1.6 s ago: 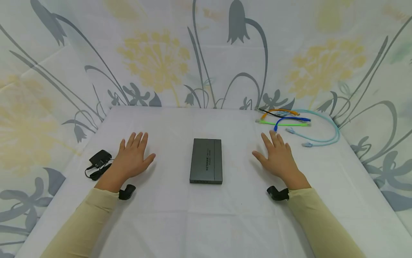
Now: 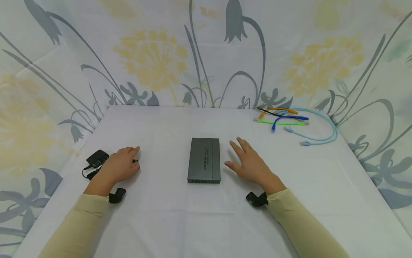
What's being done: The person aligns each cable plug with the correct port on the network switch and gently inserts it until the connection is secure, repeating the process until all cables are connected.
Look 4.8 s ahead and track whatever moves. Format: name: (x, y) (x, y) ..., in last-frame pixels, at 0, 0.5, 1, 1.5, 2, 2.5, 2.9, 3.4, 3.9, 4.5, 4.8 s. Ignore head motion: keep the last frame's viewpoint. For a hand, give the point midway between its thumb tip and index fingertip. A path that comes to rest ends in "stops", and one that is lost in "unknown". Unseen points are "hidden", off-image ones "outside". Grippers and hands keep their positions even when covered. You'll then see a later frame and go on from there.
black power adapter with cord: (97, 160) (96, 160) (97, 159) (97, 159) (99, 159) (102, 158) (104, 158) (106, 157) (109, 158) (114, 158) (115, 158)
left hand: (141, 155) (136, 159) (134, 162) (137, 160) (143, 158) (153, 159) (161, 161) (170, 166) (175, 168) (180, 170) (182, 170)
right hand: (229, 152) (224, 155) (219, 159) (212, 164) (211, 167) (211, 167) unknown

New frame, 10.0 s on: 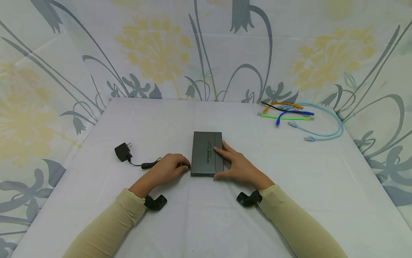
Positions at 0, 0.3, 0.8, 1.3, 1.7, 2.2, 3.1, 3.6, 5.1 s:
gray network switch: (207, 153) (207, 153) (207, 153) (207, 154) (202, 150) (188, 144) (183, 142) stops
left hand: (191, 167) (191, 167) (192, 167) (193, 167) (187, 163) (173, 155) (171, 146) (194, 148) unknown

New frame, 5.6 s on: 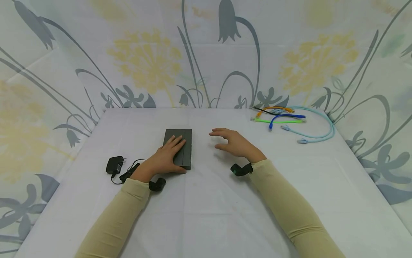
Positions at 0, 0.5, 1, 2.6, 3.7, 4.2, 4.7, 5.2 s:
dark blue ethernet cable: (283, 115) (283, 115) (283, 115) (283, 115) (283, 115) (283, 115) (284, 116) (288, 124)
right hand: (214, 140) (226, 134) (232, 131) (261, 124) (271, 126) (272, 126) (271, 127) (266, 128)

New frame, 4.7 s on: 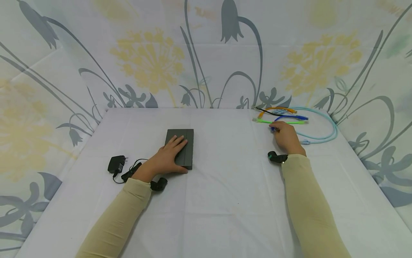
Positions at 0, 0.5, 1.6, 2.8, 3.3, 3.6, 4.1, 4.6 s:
dark blue ethernet cable: (286, 116) (290, 125) (292, 118) (276, 131) (267, 133) (259, 135) (254, 137) (245, 140)
right hand: (274, 128) (268, 129) (266, 125) (248, 133) (242, 137) (240, 139) (234, 140) (227, 143)

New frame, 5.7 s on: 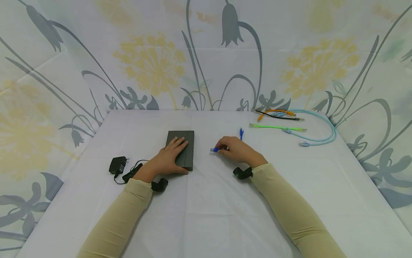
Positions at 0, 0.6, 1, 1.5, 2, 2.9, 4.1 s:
dark blue ethernet cable: (237, 147) (234, 149) (232, 150) (228, 152) (226, 155) (222, 157) hidden
right hand: (219, 151) (215, 152) (214, 154) (211, 157) (207, 159) (204, 162) unknown

